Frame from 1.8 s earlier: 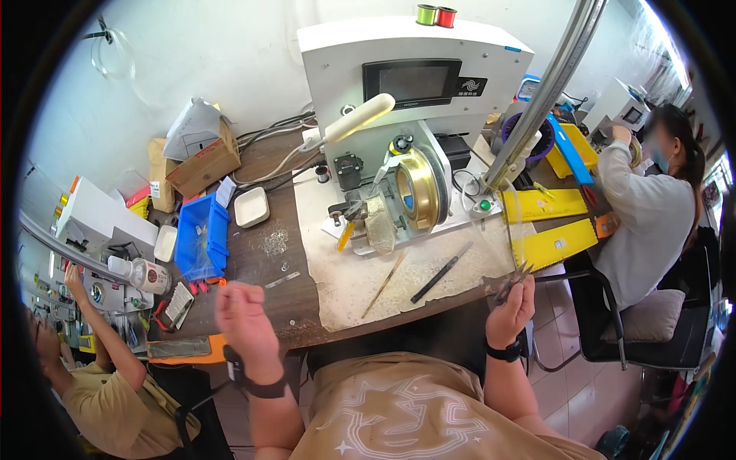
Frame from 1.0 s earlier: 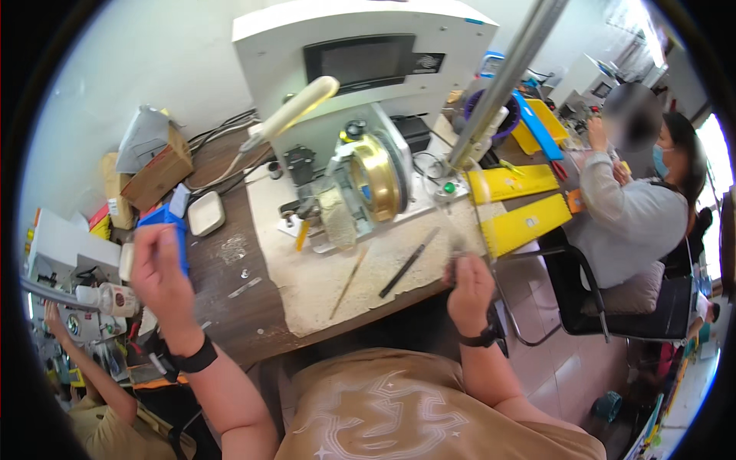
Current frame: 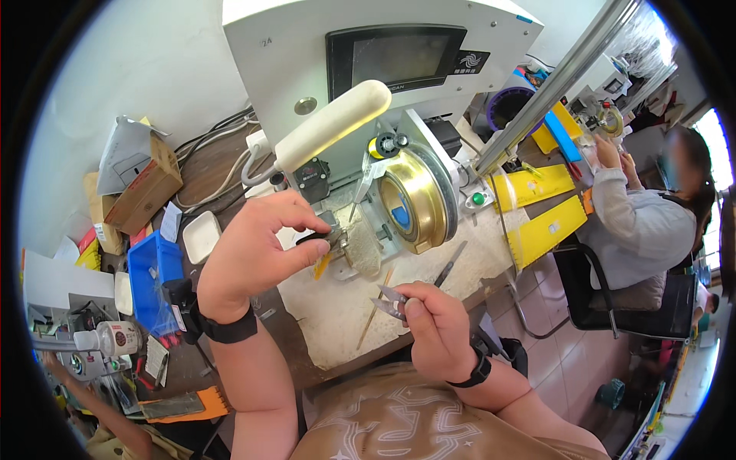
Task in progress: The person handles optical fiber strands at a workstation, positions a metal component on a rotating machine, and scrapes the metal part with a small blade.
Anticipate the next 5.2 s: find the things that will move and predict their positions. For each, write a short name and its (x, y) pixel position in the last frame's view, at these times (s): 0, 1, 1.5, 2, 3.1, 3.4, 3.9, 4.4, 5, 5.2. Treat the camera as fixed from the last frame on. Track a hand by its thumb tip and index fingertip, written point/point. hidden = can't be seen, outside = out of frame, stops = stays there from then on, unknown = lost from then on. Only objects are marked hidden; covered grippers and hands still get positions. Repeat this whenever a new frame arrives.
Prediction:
metal thread snips: (392, 304) (376, 263) (373, 256) (439, 267) (456, 273) (466, 283) (452, 263) stops
black-handled knife: (449, 266) (449, 266) (449, 266) (449, 266) (449, 266) (449, 266) (449, 266) (424, 298) (429, 356) (442, 358)
left hand: (317, 247)/(320, 230) (335, 248)/(329, 245) (329, 256)/(324, 257) (206, 367)/(209, 374) (120, 273)/(120, 272) (125, 269)/(121, 260) (433, 302)/(425, 297) (408, 315)/(397, 317) (402, 374)/(393, 369) (410, 379)/(401, 373)
right hand: (405, 308)/(390, 291) (366, 272)/(380, 232) (367, 270)/(374, 241) (436, 282)/(446, 260) (478, 277)/(481, 263) (482, 293)/(486, 289) (461, 278)/(467, 268) (461, 272)/(466, 265) (429, 352)/(419, 342) (428, 360)/(416, 348)

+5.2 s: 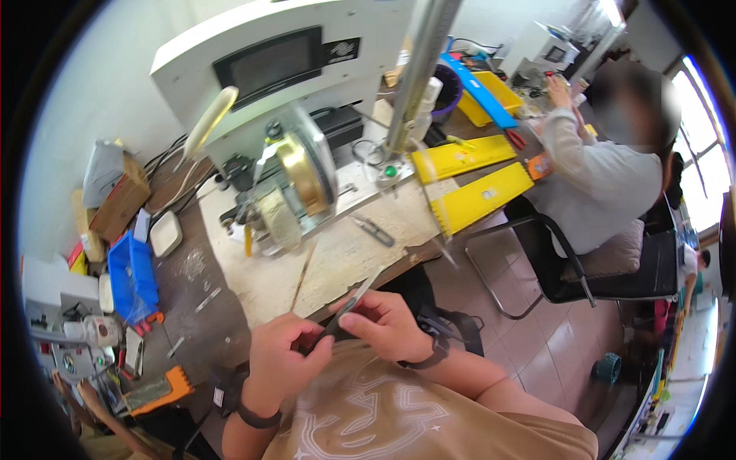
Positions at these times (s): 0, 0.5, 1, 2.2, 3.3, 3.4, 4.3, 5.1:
black-handled knife: (343, 312) (335, 323) (301, 300) (343, 255) (365, 277) (336, 276) (207, 322) (185, 344)
yellow lighter: (460, 143) (460, 143) (464, 144) (450, 280) (408, 281) (394, 282) (260, 303) (229, 317)
left hand: (328, 341)/(318, 334) (329, 334)/(336, 328) (303, 318)/(315, 318) (342, 267)/(338, 255) (360, 289)/(347, 271) (330, 289)/(317, 271) (204, 346)/(188, 333) (185, 363)/(169, 355)
right hand: (341, 320)/(332, 310) (343, 327)/(342, 319) (481, 153)/(481, 150) (485, 263)/(447, 283) (433, 259)/(410, 300) (416, 258)/(395, 302) (247, 286)/(255, 327) (206, 305)/(219, 339)

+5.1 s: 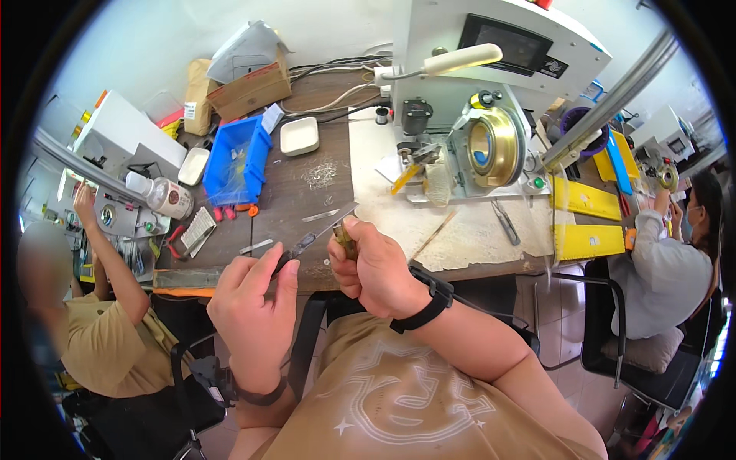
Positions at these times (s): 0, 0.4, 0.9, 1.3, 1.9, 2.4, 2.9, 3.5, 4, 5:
yellow lighter: (346, 240) (346, 239) (358, 233) (362, 232) (364, 229) (352, 239) (340, 247) (355, 238) stops
right hand: (348, 216)/(345, 255) (348, 217)/(344, 255) (365, 213)/(357, 248) (364, 211)/(356, 243) (367, 209)/(358, 240) (357, 217)/(352, 253) (342, 223)/(336, 258) (359, 216)/(352, 252) stops

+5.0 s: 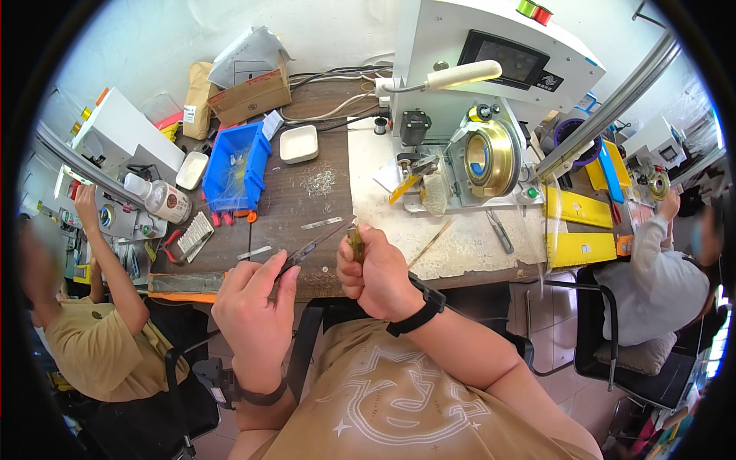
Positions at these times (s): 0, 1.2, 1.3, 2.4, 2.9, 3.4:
black-handled knife: (301, 253) (303, 252) (303, 252) (267, 251) (257, 260) (227, 258)
yellow lighter: (357, 243) (352, 249) (355, 247) (539, 236) (581, 195) hidden
left hand: (293, 273)/(281, 256) (295, 272)/(283, 256) (295, 272)/(283, 256) (267, 252)/(265, 244) (246, 238)/(255, 240) (225, 252)/(234, 257)
right hand: (363, 224)/(352, 255) (351, 230)/(340, 262) (355, 227)/(343, 258) (553, 230)/(526, 233) (580, 200)/(583, 196) (605, 204)/(605, 204)

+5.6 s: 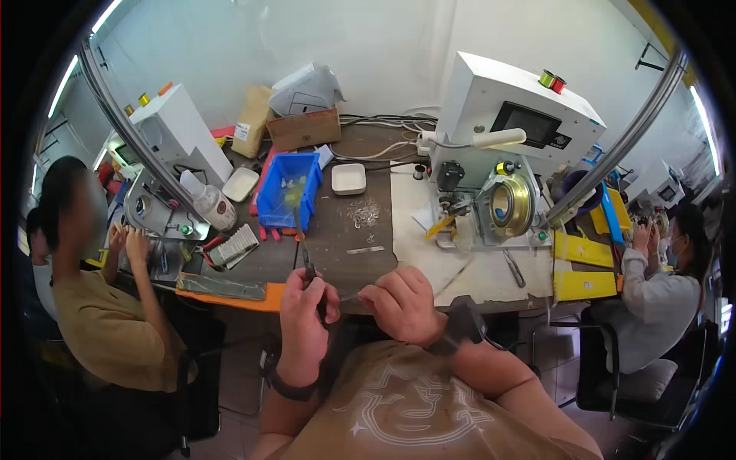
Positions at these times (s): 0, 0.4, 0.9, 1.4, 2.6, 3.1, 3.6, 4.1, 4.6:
black-handled knife: (309, 270) (339, 271) (349, 283) (377, 287) (387, 304) (388, 306) (388, 302) (387, 306) (387, 308)
small steel blade strip: (354, 297) (375, 293) (403, 297) (403, 283) (406, 293) (407, 294) (431, 281) (429, 270) (418, 282)
left hand: (313, 280)/(314, 279) (360, 288)/(346, 277) (378, 305)/(358, 287) (373, 308)/(378, 297) (379, 322)/(383, 312) (382, 321)/(384, 312) (378, 324)/(380, 316) (375, 327)/(381, 320) (374, 328)/(377, 325)
right hand: (371, 299)/(366, 292) (387, 298)/(386, 292) (400, 300)/(395, 309) (418, 278)/(408, 289) (417, 284)/(414, 297) (422, 279)/(421, 292) (432, 271)/(431, 286) (434, 268)/(434, 284) (426, 275)/(426, 287)

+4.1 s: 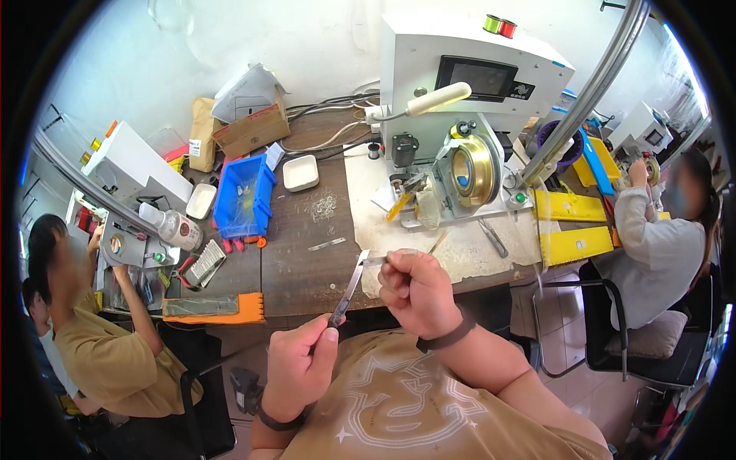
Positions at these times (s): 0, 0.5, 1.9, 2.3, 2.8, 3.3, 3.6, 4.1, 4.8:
small steel blade strip: (383, 260) (377, 273) (378, 278) (378, 278) (387, 271) (383, 268) (380, 273) (379, 277) (391, 273)
right hand: (387, 258)/(388, 276) (383, 266)/(384, 279) (388, 264)/(393, 281) (393, 263)/(393, 277) (394, 265)/(393, 279) (392, 265)/(393, 279) (387, 270)/(388, 282) (390, 262)/(391, 277) (401, 268)/(402, 279)

